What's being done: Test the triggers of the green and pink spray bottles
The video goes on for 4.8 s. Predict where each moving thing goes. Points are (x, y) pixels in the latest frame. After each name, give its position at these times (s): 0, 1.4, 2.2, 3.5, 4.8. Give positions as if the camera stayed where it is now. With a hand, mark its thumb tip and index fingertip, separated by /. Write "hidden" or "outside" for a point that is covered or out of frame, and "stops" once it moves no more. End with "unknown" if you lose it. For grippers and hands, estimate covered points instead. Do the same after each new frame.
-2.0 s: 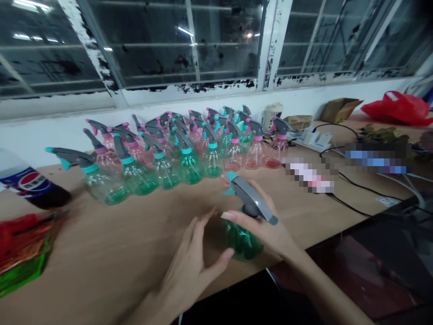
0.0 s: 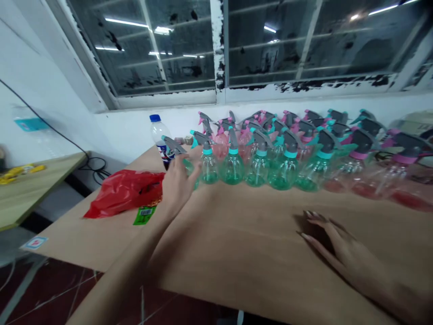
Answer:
green spray bottle: (208, 164) (220, 186) (352, 243) (414, 254) hidden
left hand: (198, 164)/(187, 157) (229, 179)/(210, 174) (365, 259)/(317, 228) (415, 236)/(399, 230) (301, 198)/(294, 192)
right hand: (308, 240)/(307, 220) (304, 235)/(306, 224) (348, 232)/(339, 188) outside/(378, 203) unknown

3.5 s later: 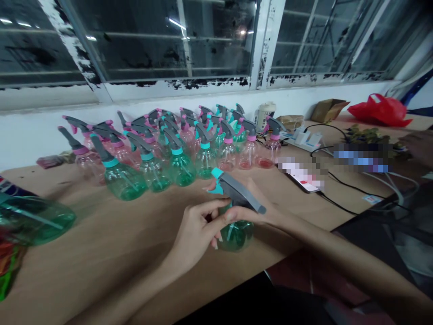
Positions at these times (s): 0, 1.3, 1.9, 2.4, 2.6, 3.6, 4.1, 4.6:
green spray bottle: (236, 224) hidden (251, 211) (252, 210) (252, 211) (250, 212) (254, 215) (254, 213)
left hand: (233, 211)/(236, 206) (186, 201)/(186, 196) (186, 200)/(185, 196) (188, 201)/(188, 199) (189, 201)/(190, 200) (204, 210)/(200, 198) (208, 219)/(201, 200) (205, 215)/(201, 201)

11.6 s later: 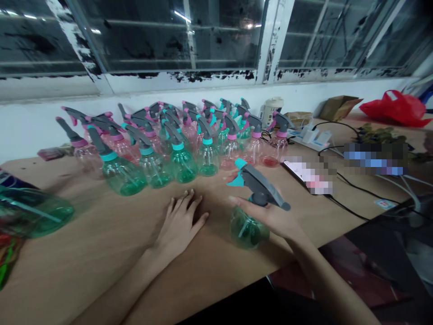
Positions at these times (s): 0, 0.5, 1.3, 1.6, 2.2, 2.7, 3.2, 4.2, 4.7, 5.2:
green spray bottle: (250, 220) (240, 224) (101, 253) (74, 221) (80, 196) (75, 194) (76, 189) stops
green spray bottle: (121, 172) (121, 172) (121, 172) (121, 172) (121, 181) (118, 202) (174, 237) (245, 223) (248, 225) (243, 227)
left hand: (205, 213)/(201, 198) (210, 223)/(209, 207) (110, 269)/(92, 238) (78, 233)/(54, 220) (85, 200)/(44, 191) (84, 198)/(44, 189) (105, 218)/(105, 206) (249, 251)/(231, 207) (216, 218)/(214, 196) (209, 206)/(207, 195)
right hand: (233, 197)/(237, 193) (219, 204)/(235, 208) (7, 265)/(61, 213) (79, 242)/(115, 204) (98, 178)/(124, 165) (89, 209)/(121, 182) (152, 258)/(166, 215) (228, 209)/(225, 186) (231, 200)/(228, 190) (230, 205)/(223, 189)

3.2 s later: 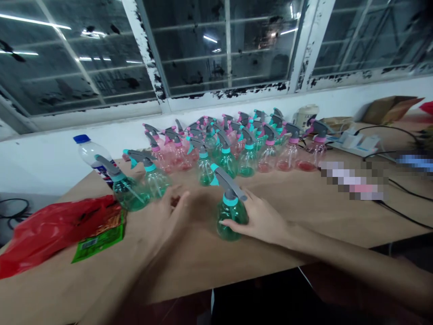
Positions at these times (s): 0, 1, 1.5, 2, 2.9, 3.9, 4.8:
green spray bottle: (231, 214) (289, 210) (297, 208) (291, 210) (290, 209) stops
left hand: (186, 194)/(181, 188) (294, 233)/(275, 197) (262, 204)/(257, 188) (254, 196)/(249, 189) (258, 200)/(254, 200) (254, 197)/(251, 191) (250, 198)/(246, 190)
right hand: (224, 221)/(227, 196) (283, 190)/(275, 176) (284, 185)/(279, 178) (280, 190)/(274, 178) (277, 188)/(273, 176) (279, 187)/(274, 179) (272, 184)/(275, 186)

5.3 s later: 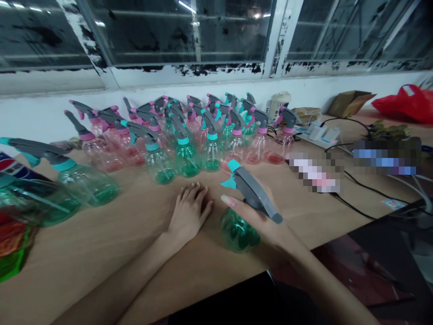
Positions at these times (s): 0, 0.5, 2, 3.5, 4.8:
green spray bottle: (242, 222) (237, 220) (129, 203) (123, 170) (123, 170)
green spray bottle: (159, 162) (159, 162) (159, 162) (166, 182) (254, 226)
left hand: (210, 202)/(207, 191) (210, 202)/(207, 190) (91, 241)/(102, 224) (92, 243)/(96, 232) (254, 262)/(252, 203)
right hand: (224, 202)/(224, 187) (228, 192)/(228, 187) (110, 213)/(138, 186) (150, 182)/(172, 167) (241, 206)/(235, 188)

